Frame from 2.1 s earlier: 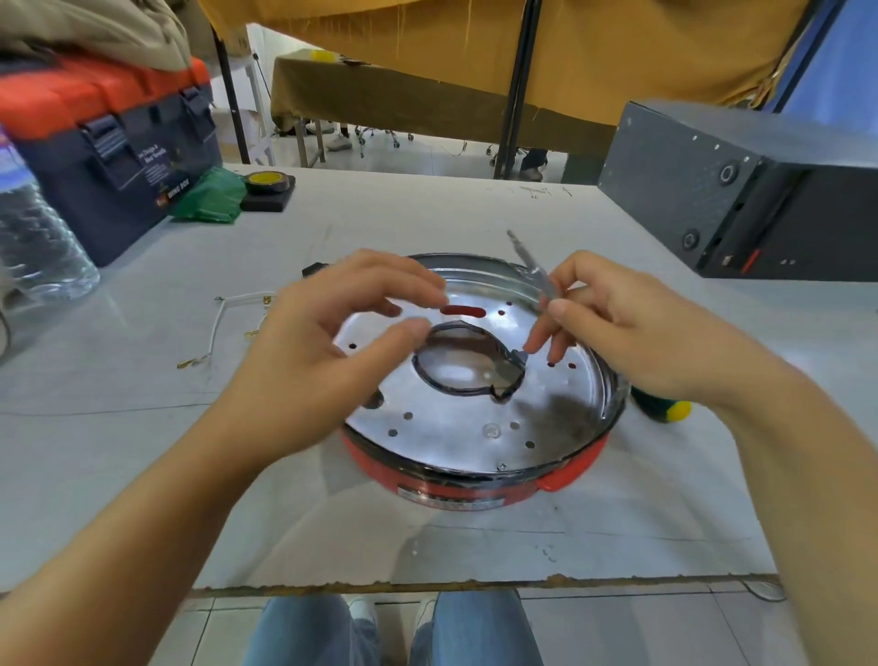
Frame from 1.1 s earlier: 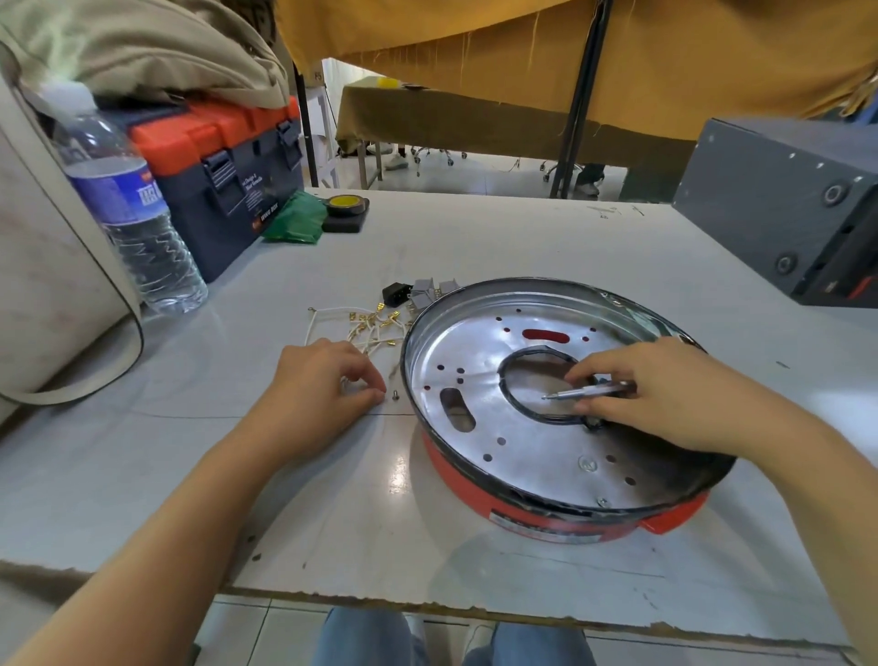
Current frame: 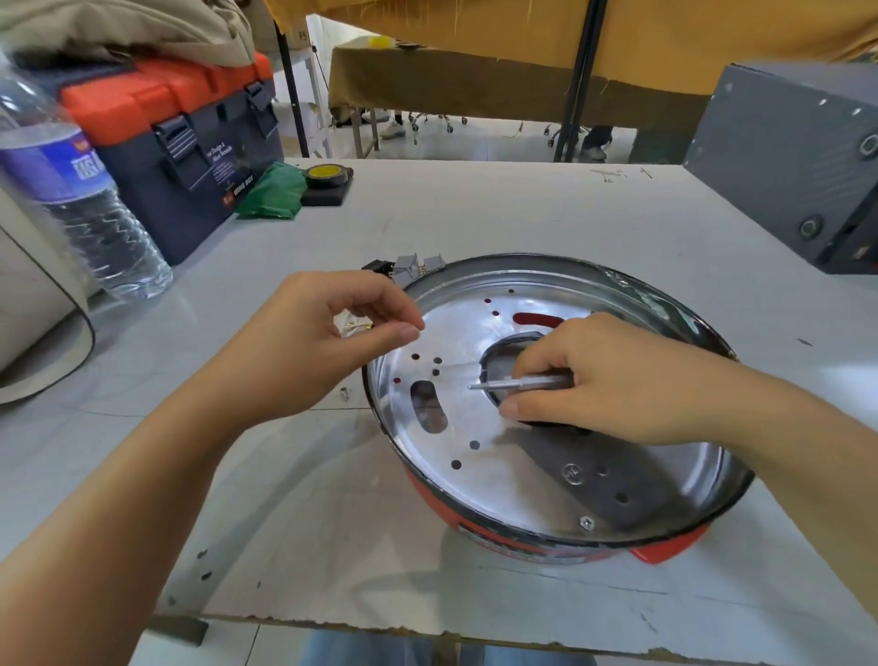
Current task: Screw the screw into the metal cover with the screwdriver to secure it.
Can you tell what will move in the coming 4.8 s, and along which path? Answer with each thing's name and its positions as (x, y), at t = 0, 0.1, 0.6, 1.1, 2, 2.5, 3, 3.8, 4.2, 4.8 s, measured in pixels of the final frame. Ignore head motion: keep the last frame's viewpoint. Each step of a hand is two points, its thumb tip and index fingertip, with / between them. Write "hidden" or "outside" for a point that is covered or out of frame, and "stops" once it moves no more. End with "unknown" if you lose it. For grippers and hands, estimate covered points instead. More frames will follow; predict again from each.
round metal cover on red base: (551, 405) (552, 404) (558, 410) (557, 408) (556, 404) (567, 409) (569, 411) (577, 409) stops
slim silver screwdriver: (527, 383) (523, 394) (532, 397) (539, 397) stops
left hand: (418, 329)/(428, 330) (403, 315)/(418, 314) (376, 309)/(384, 330) (380, 303)/(384, 345) (381, 310)/(375, 352) (383, 317)/(379, 356) (398, 286)/(402, 298) (429, 362)/(439, 370) (424, 375)/(431, 387) (423, 373)/(424, 385)
right hand: (492, 401)/(559, 423) (490, 412)/(559, 420) (494, 421)/(552, 434) (497, 425)/(543, 428) (503, 423)/(544, 428) stops

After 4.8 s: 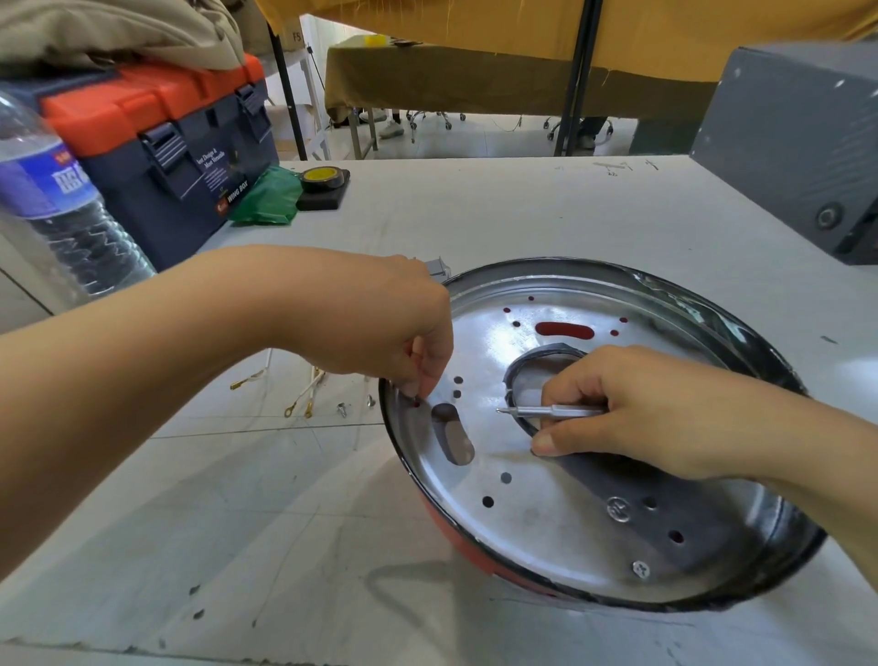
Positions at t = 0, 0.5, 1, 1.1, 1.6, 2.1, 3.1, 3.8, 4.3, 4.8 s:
round metal cover on red base: (594, 433) (594, 433) (593, 433) (593, 432) (593, 433) (594, 432) (601, 435) (578, 408) (587, 410) (577, 420)
slim silver screwdriver: (557, 411) (556, 410) (556, 410) (557, 411) (557, 411) (557, 412) (567, 410) (586, 366) (621, 370) (607, 387)
left hand: (426, 389)/(427, 401) (427, 392)/(431, 400) (425, 392)/(425, 405) (426, 390)/(426, 404) (428, 389)/(425, 401) (432, 402)/(419, 400) (374, 356)/(388, 362) (430, 318)/(423, 387) (430, 361)/(438, 397) (431, 324)/(494, 395)
right hand: (519, 444)/(583, 450) (519, 445)/(589, 449) (517, 442)/(583, 452) (518, 442)/(583, 452) (517, 444)/(586, 454) (518, 443)/(586, 453) (529, 449)/(605, 457) (572, 418)/(621, 426) (586, 417)/(641, 426) (572, 426)/(633, 440)

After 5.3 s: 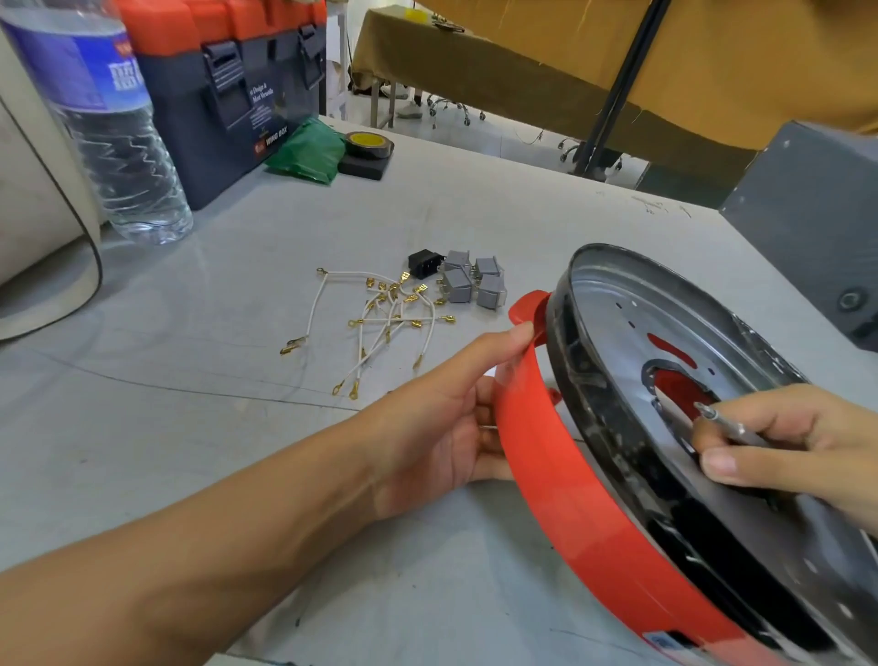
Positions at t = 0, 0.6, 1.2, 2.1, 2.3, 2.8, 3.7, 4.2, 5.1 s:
round metal cover on red base: (679, 453) (677, 460) (707, 468) (710, 478) (697, 491) (683, 506) (675, 504) (674, 507) (689, 516)
slim silver screwdriver: (738, 430) (713, 446) (706, 465) (708, 482) (696, 483) (671, 486) (662, 483) stops
left hand: (526, 333)/(560, 411) (526, 337)/(556, 400) (536, 353)/(580, 398) (524, 375)/(561, 386) (471, 371)/(475, 402) (463, 314)/(490, 300) (522, 475)/(527, 484) (505, 468)/(513, 478) (515, 471)/(507, 472)
right hand: (711, 473)/(735, 492) (677, 480)/(714, 500) (668, 495)/(707, 499) (660, 514)/(705, 522) (635, 510)/(699, 521) (642, 519)/(681, 523) (617, 515)/(660, 517) (608, 510)/(667, 524) (620, 514)/(679, 530)

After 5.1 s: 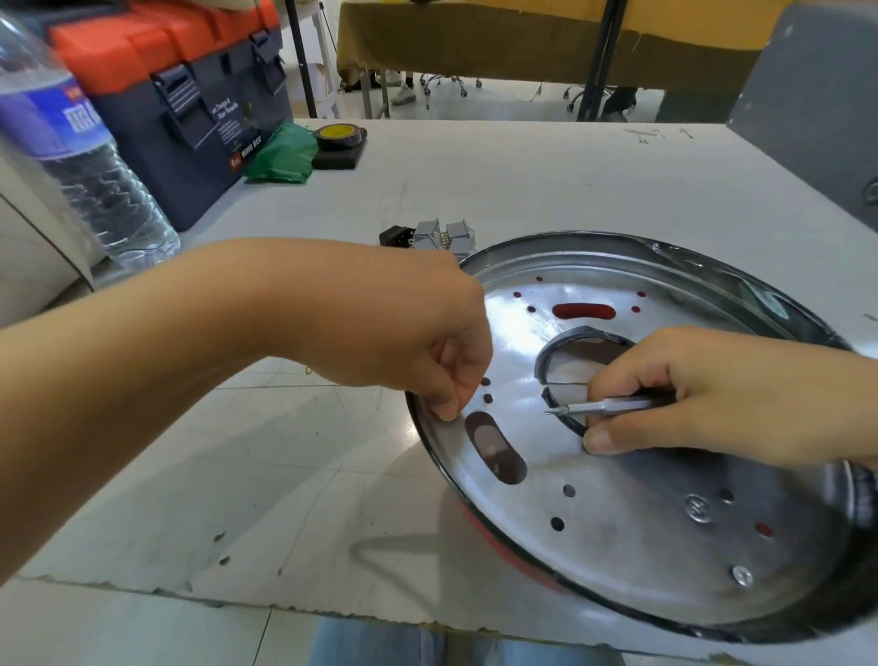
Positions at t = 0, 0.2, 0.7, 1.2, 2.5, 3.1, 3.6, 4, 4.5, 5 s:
slim silver screwdriver: (612, 405) (612, 405) (610, 402) (597, 371) (505, 333) (505, 331) (500, 338) (485, 336) (473, 337) (470, 338)
small silver screw: hidden hidden hidden (449, 411) (445, 413) (446, 413) (445, 414) (440, 424) stops
left hand: (464, 415)/(457, 417) (464, 415)/(453, 416) (474, 413)/(452, 415) (450, 398)/(459, 409) (460, 402)/(451, 382) (462, 403)/(451, 387) (464, 402)/(447, 388) (436, 353)/(473, 344) (440, 339)/(477, 327) (427, 334)/(465, 345)
right hand: (568, 441)/(634, 451) (567, 441)/(637, 458) (573, 443)/(627, 448) (580, 390)/(581, 367) (476, 359)/(466, 392) (470, 353)/(465, 386) (465, 357)/(457, 388) (462, 355)/(464, 368) (439, 367)/(451, 369) (437, 373)/(452, 348)

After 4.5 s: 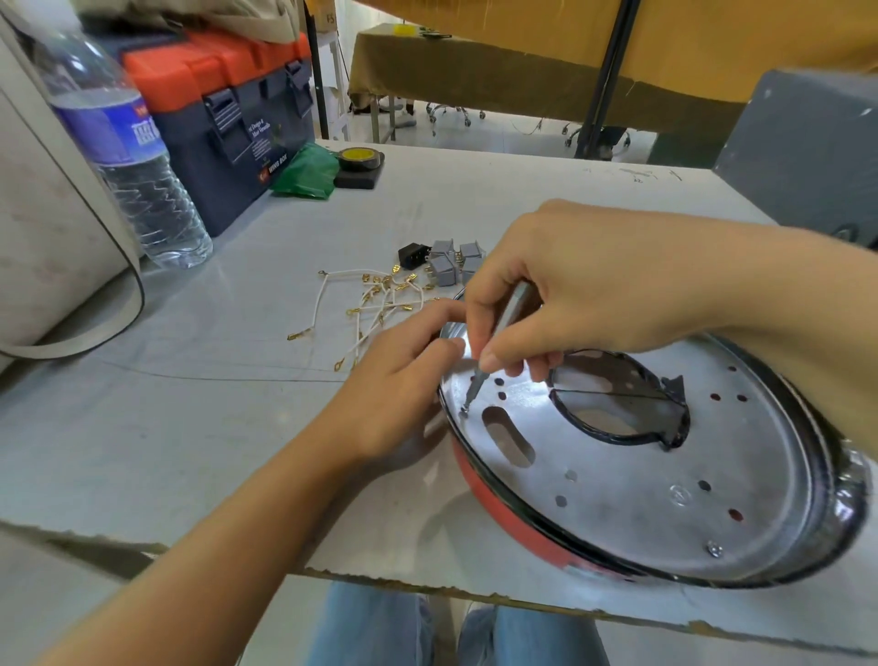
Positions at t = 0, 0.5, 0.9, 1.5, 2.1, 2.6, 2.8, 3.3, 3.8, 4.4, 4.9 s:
slim silver screwdriver: (498, 338) (498, 337) (485, 346) (483, 346) (484, 341) (490, 344) (489, 344) (474, 348) (480, 346) (488, 348) (478, 352)
left hand: (464, 341)/(497, 331) (452, 337)/(486, 348) (453, 327)/(495, 335) (451, 330)/(489, 342) (455, 336)/(491, 350) (452, 331)/(490, 343) (452, 334)/(493, 349) (453, 327)/(494, 340) (467, 338)/(479, 348) (461, 340)/(482, 357) (456, 328)/(491, 346)
right hand: (468, 362)/(479, 364) (467, 366)/(482, 345) (435, 342)/(506, 334) (441, 349)/(504, 336) (453, 365)/(477, 352) (455, 362)/(480, 348) (465, 368)/(482, 356) (442, 361)/(458, 344) (450, 367)/(471, 355) (466, 371)/(470, 365) (432, 348)/(475, 352)

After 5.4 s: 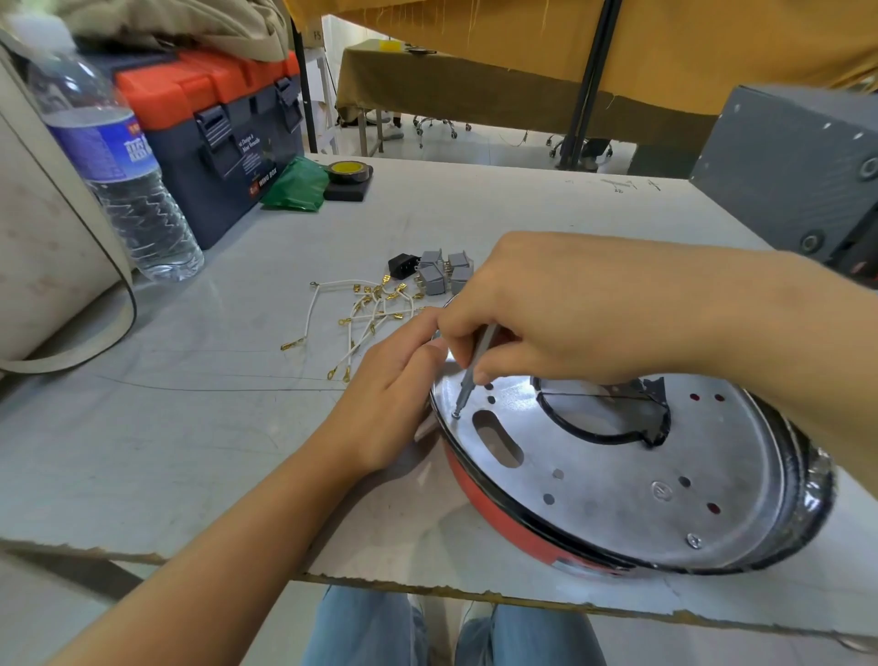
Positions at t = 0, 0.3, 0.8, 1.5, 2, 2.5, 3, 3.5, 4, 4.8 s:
round metal cover on red base: (624, 427) (623, 427) (624, 429) (625, 420) (618, 420) (596, 416) (582, 402) (574, 400) (555, 405) (528, 400)
slim silver screwdriver: (479, 357) (471, 357) (476, 359) (572, 286) (585, 366) (561, 382) (550, 337) (648, 291) (675, 309) (682, 321)
small silver screw: hidden hidden hidden hidden hidden hidden (392, 300) hidden hidden (618, 443)
left hand: (443, 337)/(476, 358) (446, 338)/(478, 370) (442, 335)/(483, 341) (419, 304)/(455, 293) (375, 350)/(388, 349) (384, 363)/(389, 367) (387, 301)/(395, 298) (522, 333)/(540, 343) (482, 291)/(490, 289) (618, 438)/(631, 438)
right hand: (457, 378)/(465, 375) (439, 374)/(466, 364) (438, 364)/(470, 368) (566, 273)/(553, 273) (539, 403)/(595, 409) (531, 404)/(603, 441) (526, 361)/(548, 410) (632, 311)/(623, 291) (675, 298)/(665, 281) (673, 330)/(666, 334)

